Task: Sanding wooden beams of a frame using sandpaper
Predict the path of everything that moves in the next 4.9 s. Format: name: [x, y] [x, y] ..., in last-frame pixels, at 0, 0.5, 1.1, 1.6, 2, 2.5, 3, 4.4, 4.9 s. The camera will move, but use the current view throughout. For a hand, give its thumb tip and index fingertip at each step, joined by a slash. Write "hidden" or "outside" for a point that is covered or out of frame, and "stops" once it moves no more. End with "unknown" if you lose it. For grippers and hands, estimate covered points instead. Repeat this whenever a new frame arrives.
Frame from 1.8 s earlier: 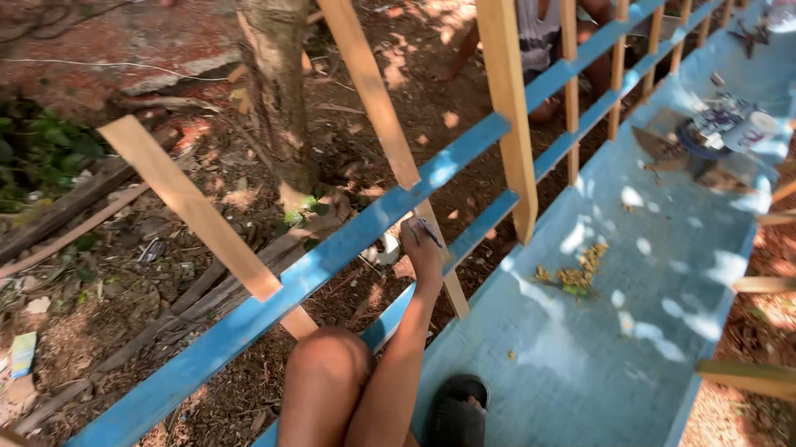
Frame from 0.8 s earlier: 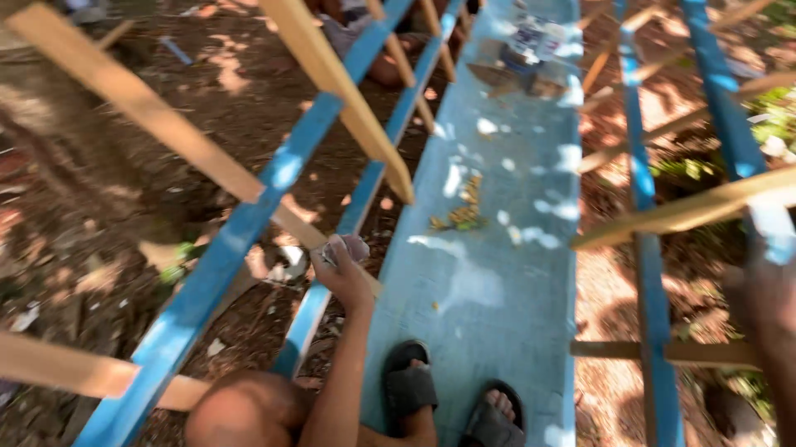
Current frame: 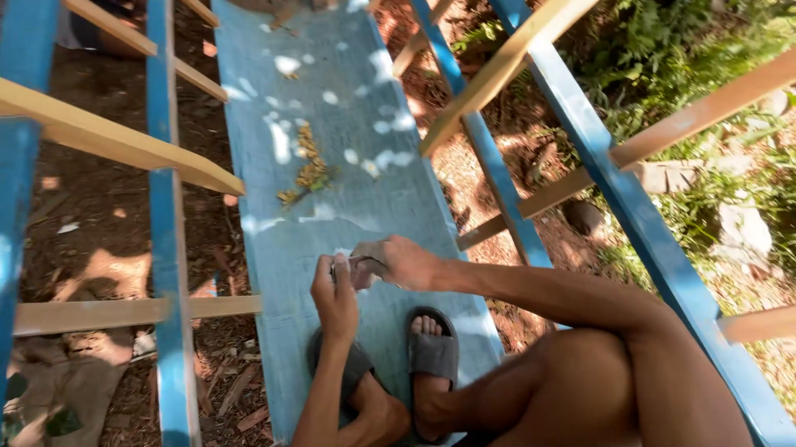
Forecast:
small folded piece of sandpaper: [357, 269] hidden hidden [513, 245] [515, 235] hidden hidden hidden hidden
left hand: [337, 257]/[349, 274] [255, 223]/[259, 225] [203, 261]/[151, 232] [205, 261]/[155, 233] [200, 259]/[150, 233] [188, 264]/[140, 239] [186, 266]/[140, 241] [181, 266]/[139, 244] [182, 274]/[139, 242]
right hand: [358, 259]/[351, 260] [476, 181]/[463, 167] [528, 230]/[517, 214] [513, 256]/[512, 237] [506, 253]/[513, 239] [507, 212]/[511, 208] [497, 214]/[509, 204] [503, 225]/[516, 220] [498, 205]/[505, 198]

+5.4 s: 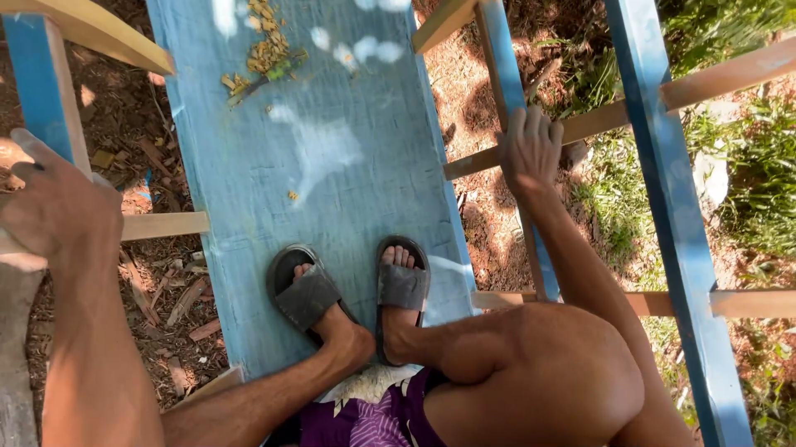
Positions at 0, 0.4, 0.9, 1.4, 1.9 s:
right hand: [507, 133]/[514, 130] [500, 150]/[514, 143] [455, 146]/[470, 129] [452, 157]/[469, 145] [448, 135]/[459, 135]

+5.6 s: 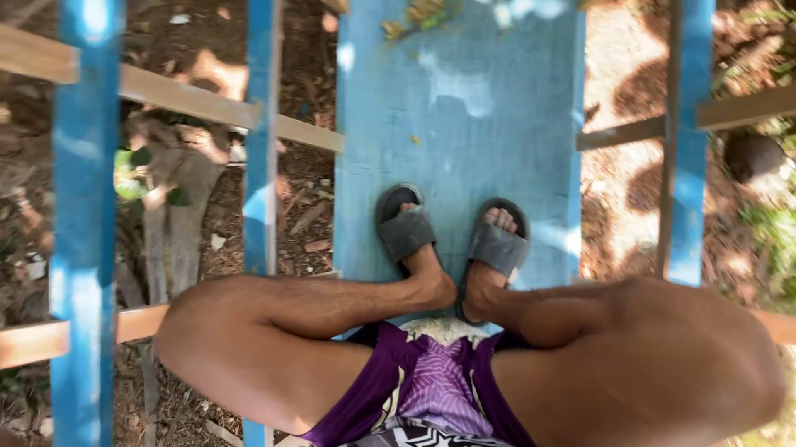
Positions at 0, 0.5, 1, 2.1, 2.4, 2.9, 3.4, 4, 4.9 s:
small folded piece of sandpaper: hidden hidden [589, 165] [567, 66] [588, 147] [608, 132] [626, 118] [632, 125] hidden

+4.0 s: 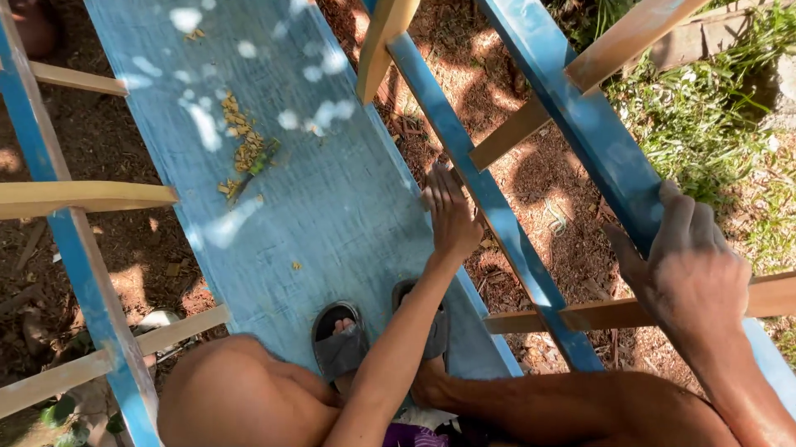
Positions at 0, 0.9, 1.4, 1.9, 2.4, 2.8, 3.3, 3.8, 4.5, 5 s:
left hand: [478, 204]/[438, 170] [470, 206]/[421, 184] [485, 212]/[438, 174] [480, 200]/[445, 165] [484, 208]/[444, 173] [486, 212]/[449, 178] [496, 217]/[446, 164] [483, 203]/[438, 160] [484, 193]/[440, 151] [482, 205]/[445, 163]

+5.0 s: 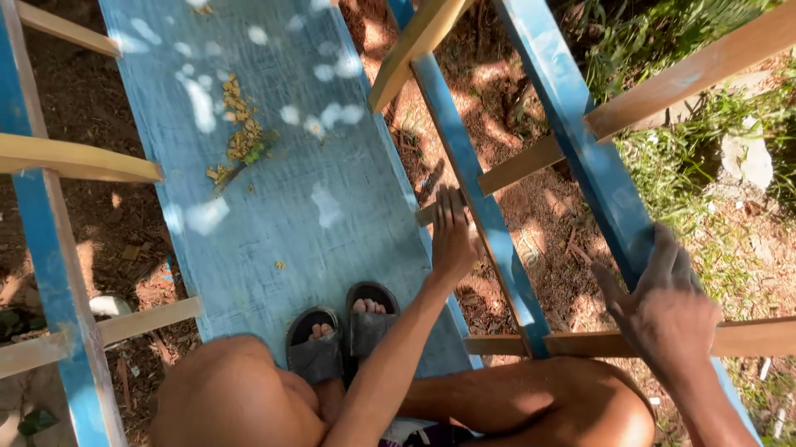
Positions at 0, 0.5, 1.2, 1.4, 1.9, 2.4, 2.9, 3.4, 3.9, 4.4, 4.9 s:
left hand: [476, 228]/[449, 183] [468, 240]/[429, 200] [461, 247]/[420, 215] [451, 229]/[407, 197] [457, 248]/[415, 211] [464, 251]/[420, 213] [466, 233]/[416, 194] [466, 237]/[428, 201] [448, 227]/[415, 190] [465, 227]/[433, 192] [472, 230]/[447, 189]

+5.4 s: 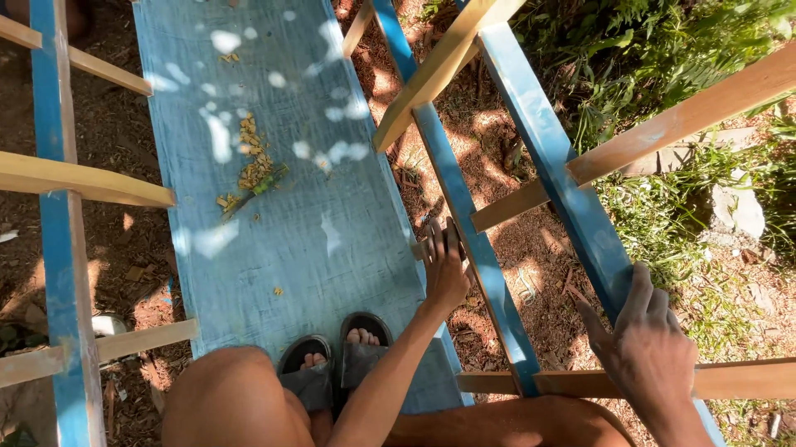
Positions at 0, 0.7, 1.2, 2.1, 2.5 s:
left hand: [469, 267]/[447, 221] [471, 253]/[456, 253] [465, 248]/[450, 223] [478, 270]/[451, 228] [467, 267]/[446, 223]

